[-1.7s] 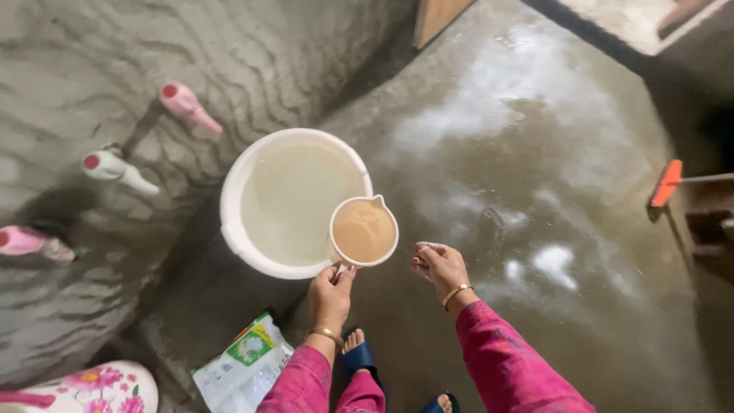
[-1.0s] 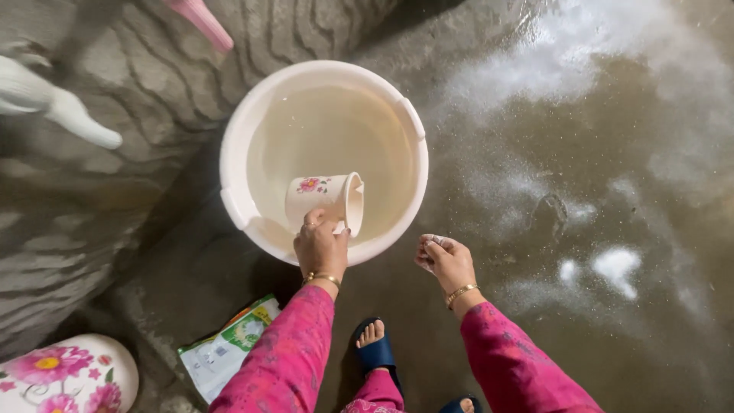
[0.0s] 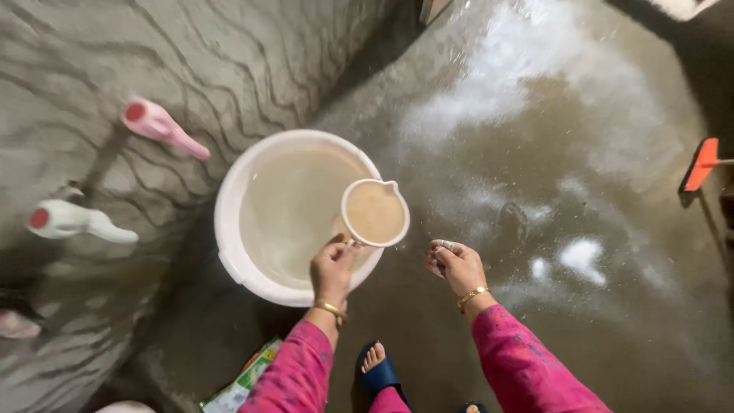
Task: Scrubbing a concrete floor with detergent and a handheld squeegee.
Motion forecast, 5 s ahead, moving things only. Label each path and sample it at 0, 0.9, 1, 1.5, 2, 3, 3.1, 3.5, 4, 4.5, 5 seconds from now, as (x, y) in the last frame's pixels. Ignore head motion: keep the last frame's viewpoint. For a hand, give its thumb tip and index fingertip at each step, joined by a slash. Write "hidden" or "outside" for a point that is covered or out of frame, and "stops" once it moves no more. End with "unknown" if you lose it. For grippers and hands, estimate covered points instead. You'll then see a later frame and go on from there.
white floral plastic mug: (372, 215) outside outside outside outside outside outside outside outside outside outside
left hand: (357, 244)/(355, 253) (719, 138)/(696, 139) outside/(729, 132) outside outside (690, 30)/(675, 28) (711, 32)/(700, 32) outside outside (654, 76)/(639, 70) outside
right hand: (440, 249)/(433, 245) (608, 161)/(602, 154) (626, 148)/(618, 144) (615, 155)/(614, 149) (703, 95)/(676, 92) (628, 67)/(606, 66) (626, 69)/(609, 68) (673, 58)/(666, 53) outside outside outside

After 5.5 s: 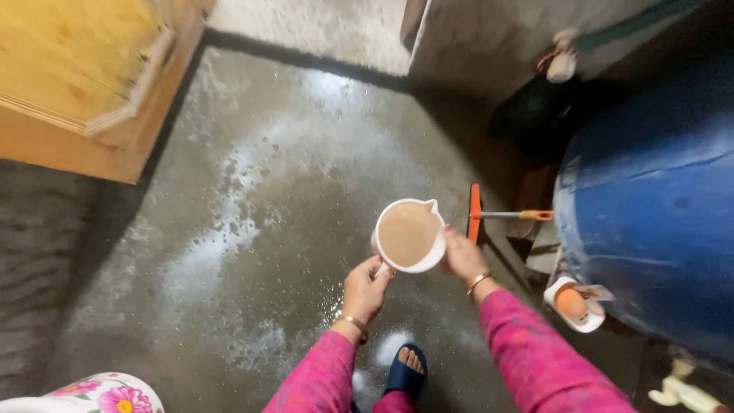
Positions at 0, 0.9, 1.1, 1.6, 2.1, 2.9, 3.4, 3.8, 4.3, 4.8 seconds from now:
white floral plastic mug: (409, 236) (372, 219) (391, 213) (432, 206) (420, 227) (414, 258) stops
orange handheld squeegee: (490, 215) (470, 211) (473, 207) (473, 199) (466, 210) (348, 217) (307, 205) (321, 242) (300, 250) (263, 239)
left hand: (391, 266)/(391, 266) (359, 246)/(360, 247) (374, 238)/(376, 241) (416, 229)/(418, 230) (411, 247)/(412, 244) (346, 260)/(333, 243) (309, 275)/(290, 256) (303, 276)/(283, 256) (281, 279)/(261, 256) (253, 282)/(232, 262)
right hand: (447, 230)/(441, 243) (501, 213)/(505, 212) (500, 209)/(501, 207) (492, 199)/(494, 200) (486, 218)/(489, 216) (377, 251)/(373, 235) (328, 236)/(326, 222) (348, 276)/(344, 260) (333, 288)/(326, 271) (297, 265)/(289, 250)

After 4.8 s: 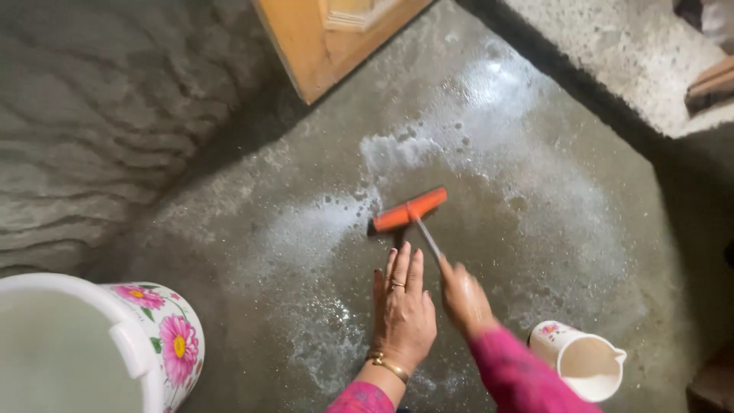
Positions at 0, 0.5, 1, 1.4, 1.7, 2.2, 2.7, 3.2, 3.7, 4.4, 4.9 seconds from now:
orange handheld squeegee: (420, 225) (376, 181) (342, 193) (358, 227) (339, 153) (380, 111) (432, 131) (479, 152) (495, 151) (545, 179) (576, 199)
left hand: (427, 292)/(414, 250) (398, 280)/(386, 239) (371, 264)/(351, 226) (361, 276)/(338, 244) (370, 259)/(351, 223) (394, 190)/(380, 152) (429, 155)/(423, 112) (479, 151)/(486, 109) (481, 164)/(495, 122) (540, 183)/(565, 142) (586, 208)/(617, 168)
right hand: (446, 281)/(443, 256) (401, 234)/(397, 209) (372, 227)/(381, 234) (396, 284)/(390, 258) (373, 195)/(365, 176) (405, 154)/(403, 144) (460, 177)/(459, 165) (500, 198)/(500, 177) (510, 201)/(513, 182) (554, 241)/(559, 219) (581, 256)/(583, 235)

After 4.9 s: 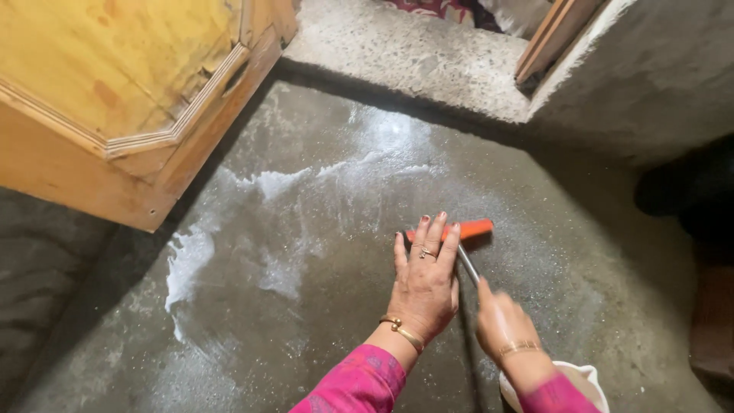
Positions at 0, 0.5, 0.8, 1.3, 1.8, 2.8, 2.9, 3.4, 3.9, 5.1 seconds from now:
orange handheld squeegee: (460, 247) (495, 229) (521, 233) (578, 277) (587, 295) (450, 169) (436, 174) (375, 155) (343, 155) (201, 229)
left hand: (449, 272)/(455, 225) (488, 290)/(502, 241) (505, 293)/(523, 248) (543, 309)/(565, 267) (552, 318)/(578, 277) (447, 299)/(458, 254) (435, 294)/(443, 251) (384, 289)/(387, 244) (347, 291)/(341, 247) (196, 374)/(170, 330)
right hand: (488, 305)/(483, 279) (513, 280)/(512, 266) (540, 284)/(539, 264) (597, 342)/(597, 320) (606, 363)/(611, 337) (528, 198)/(503, 186) (501, 197)/(496, 193) (438, 172)/(418, 162) (401, 165)/(381, 159) (246, 259)/(234, 240)

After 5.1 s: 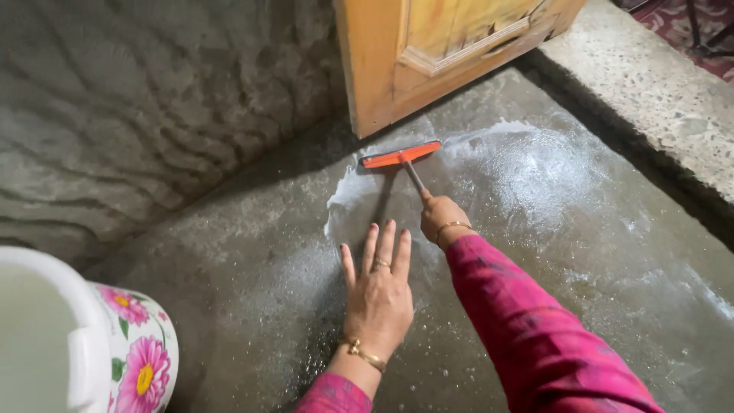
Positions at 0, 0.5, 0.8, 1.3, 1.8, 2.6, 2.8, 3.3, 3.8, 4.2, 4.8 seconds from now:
orange handheld squeegee: (408, 168) (380, 189) (358, 225) (318, 227) (281, 225) (397, 226) (405, 257) (459, 301) (487, 314) (503, 285) (560, 351)
left hand: (400, 278)/(402, 232) (385, 278)/(387, 230) (363, 281)/(358, 231) (273, 293)/(261, 248) (261, 306)/(246, 261) (348, 297)/(344, 249) (374, 289)/(370, 243) (394, 291)/(401, 245) (451, 296)/(454, 249) (578, 367)/(591, 312) outside/(675, 388)
right hand: (431, 211)/(425, 190) (389, 243)/(398, 225) (393, 300)/(390, 280) (351, 275)/(345, 250) (310, 276)/(310, 254) (427, 287)/(427, 256) (440, 324)/(432, 287) (521, 387)/(504, 348) outside/(537, 377) (524, 376)/(534, 363) outside

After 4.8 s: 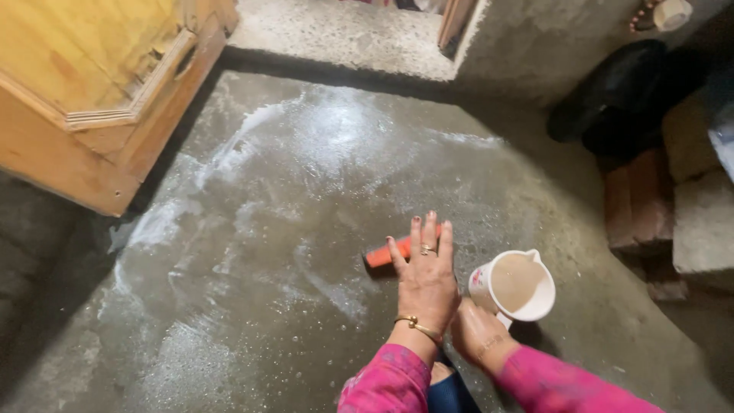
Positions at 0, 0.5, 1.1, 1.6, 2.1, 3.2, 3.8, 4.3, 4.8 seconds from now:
white floral plastic mug: (514, 287) (514, 287) (522, 276) (491, 239) (472, 253) (472, 273) stops
orange handheld squeegee: (401, 255) (411, 246) (427, 286) (526, 315) (553, 329) (589, 387) outside outside outside
left hand: (446, 268)/(444, 225) (477, 273)/(477, 236) (512, 300)/(503, 280) (489, 265)/(462, 245) (468, 275)/(446, 253) (621, 363)/(623, 313) outside/(686, 379) outside outside
right hand: (457, 322)/(452, 306) (443, 332)/(439, 316) (469, 382)/(462, 367) outside/(567, 369) outside/(578, 383) outside outside outside outside

